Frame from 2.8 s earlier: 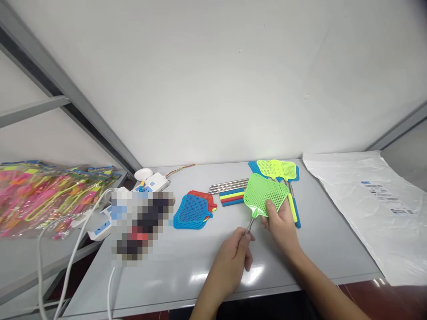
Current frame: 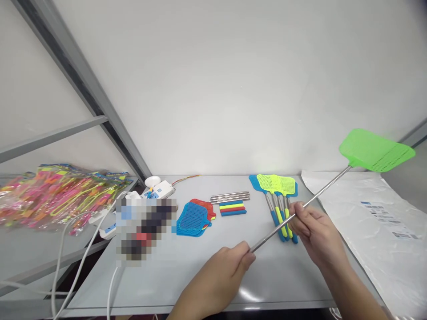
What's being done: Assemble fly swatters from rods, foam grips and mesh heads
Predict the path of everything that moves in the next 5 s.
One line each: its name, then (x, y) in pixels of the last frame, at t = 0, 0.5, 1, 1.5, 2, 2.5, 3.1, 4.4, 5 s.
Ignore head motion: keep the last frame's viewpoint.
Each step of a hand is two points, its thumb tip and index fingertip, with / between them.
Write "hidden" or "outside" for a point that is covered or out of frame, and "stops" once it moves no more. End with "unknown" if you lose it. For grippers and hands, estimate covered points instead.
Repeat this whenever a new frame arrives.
green mesh swatter head: (375, 151) (391, 161) (391, 161) outside hidden hidden hidden (304, 199) (290, 208)
telescopic rod with green grip: (287, 221) (288, 217) (294, 216) (319, 220) (315, 221) (306, 225) (310, 235) (229, 227) (236, 237)
left hand: (252, 252)/(243, 270) (241, 247)/(231, 263) (244, 247)/(239, 265) (244, 268)/(234, 279) (230, 253)/(225, 264) (219, 241)/(220, 253) (210, 241)/(210, 254) (193, 238)/(192, 256) (217, 244)/(220, 265)
right hand: (298, 203)/(292, 216) (306, 199)/(298, 209) (283, 214)/(274, 224) (300, 218)/(290, 226) (297, 213)/(288, 224) (286, 219)/(276, 231) (308, 214)/(285, 206) (295, 205)/(297, 194) (281, 214)/(279, 207)

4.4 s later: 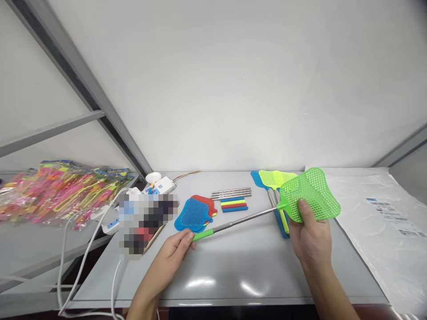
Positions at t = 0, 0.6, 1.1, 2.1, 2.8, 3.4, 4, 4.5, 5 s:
green mesh swatter head: (308, 196) (293, 206) (252, 166) (283, 172) (283, 174) stops
telescopic rod with green grip: (230, 224) (243, 236) (325, 196) (308, 191) (305, 193) (307, 196) (309, 199) (303, 198) (302, 200)
left hand: (193, 236)/(192, 253) (218, 242)/(221, 262) (270, 209)/(269, 222) (284, 230)/(286, 219) (284, 230)/(286, 220) (287, 235)/(284, 223) (288, 236)/(282, 229) (292, 242)/(284, 224) (284, 238)/(285, 220)
right hand: (298, 203)/(301, 191) (284, 213)/(281, 204) (278, 219)/(273, 222) (293, 220)/(290, 214) (289, 220)/(287, 213) (297, 222)/(290, 215) (298, 224)/(291, 216) (296, 222)/(289, 217) (288, 221)/(285, 213)

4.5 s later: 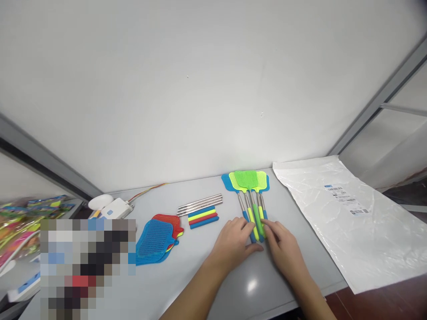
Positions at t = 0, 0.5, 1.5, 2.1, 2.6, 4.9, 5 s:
blue foam grip: (204, 223) (204, 223) (204, 223) (204, 223) (204, 223) (217, 259) (206, 266)
telescopic metal rod: hidden hidden hidden hidden (201, 204) (265, 272) (267, 259)
left hand: (263, 250)/(255, 231) (257, 246)/(256, 227) (260, 253)/(251, 231) (173, 256)/(167, 245) (171, 257)/(166, 246) (207, 272)/(207, 266) (200, 281)/(199, 275)
right hand: (266, 227)/(260, 221) (259, 227)/(256, 218) (255, 229)/(257, 220) (225, 223)/(226, 220) (197, 204)/(199, 205) (255, 259)/(249, 277) (258, 250)/(251, 270)

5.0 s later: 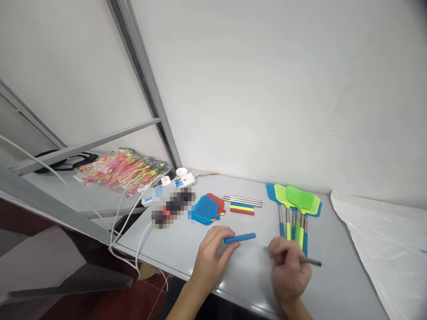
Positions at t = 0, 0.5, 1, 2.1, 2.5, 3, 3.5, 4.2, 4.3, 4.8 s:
blue foam grip: (240, 238) (243, 243) (241, 241) (237, 239) (236, 245) (221, 247) (218, 252) (185, 253) (180, 250) (178, 248)
telescopic metal rod: (297, 258) (271, 236) (256, 227) (240, 225) (236, 224) (226, 228) (229, 233) (189, 225) (180, 224) (170, 222)
left hand: (235, 243)/(236, 239) (242, 245)/(248, 248) (240, 241)/(248, 243) (238, 238)/(244, 242) (232, 245)/(235, 258) (223, 243)/(223, 263) (213, 232)/(220, 255) (186, 234)/(188, 250) (181, 233)/(183, 246) (174, 224)/(179, 224)
right hand: (290, 246)/(279, 258) (288, 224)/(266, 233) (256, 216)/(244, 228) (236, 209)/(230, 213) (241, 198)/(234, 225) (230, 204)/(228, 229) (243, 196)/(244, 221) (200, 198)/(197, 194) (194, 205)/(197, 196) (193, 216)/(196, 211)

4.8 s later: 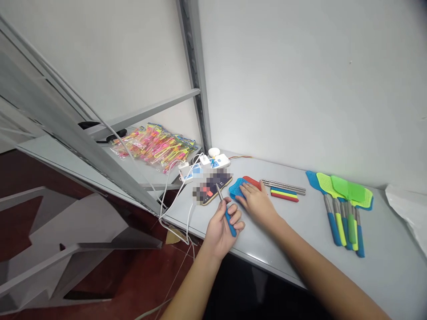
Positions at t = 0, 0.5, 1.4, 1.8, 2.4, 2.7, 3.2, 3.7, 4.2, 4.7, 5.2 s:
blue foam grip: (230, 222) (284, 227) (288, 230) (289, 230) (292, 234) hidden hidden hidden hidden hidden hidden
telescopic metal rod: (222, 197) (297, 215) (302, 223) (303, 222) (305, 226) (313, 239) (345, 236) (383, 248) (383, 230) (398, 223) (423, 234)
blue mesh swatter head: (241, 190) (352, 205) (355, 207) (353, 204) (360, 201) (333, 210) (399, 202) outside outside outside outside
left hand: (226, 199)/(230, 200) (296, 226)/(289, 235) (298, 231)/(291, 239) (298, 231)/(291, 241) (304, 235)/(297, 245) (318, 240)/(318, 258) (327, 251)/(316, 267) (313, 256)/(300, 270) (296, 242)/(283, 251) (296, 238)/(285, 246) (289, 243)/(280, 254)
right hand: (237, 194)/(237, 189) (379, 204)/(356, 208) (357, 208)/(345, 204) (350, 208)/(339, 201) (353, 205)/(344, 210) (330, 221)/(324, 219) (387, 212)/(385, 229) (423, 226)/(408, 240) (379, 224)/(360, 230) (343, 220)/(327, 226) (417, 226)/(396, 232)

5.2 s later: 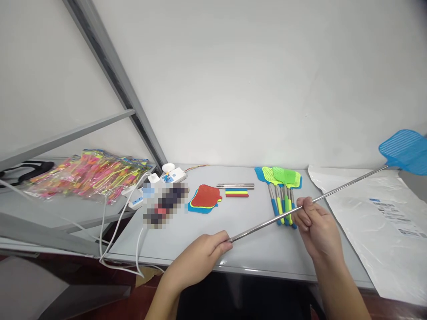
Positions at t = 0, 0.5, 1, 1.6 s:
blue foam grip: hidden hidden (187, 241) (184, 219)
telescopic metal rod: (307, 204) (310, 208) (300, 208) (290, 216)
blue mesh swatter head: (407, 152) (405, 148) (412, 159) (405, 209)
left hand: (229, 244)/(224, 258) (211, 251)/(205, 264) (197, 241)/(193, 251) (177, 213)/(180, 215)
right hand: (306, 198)/(298, 206) (328, 191)/(322, 199) (327, 193)/(320, 199) (319, 210)/(308, 213)

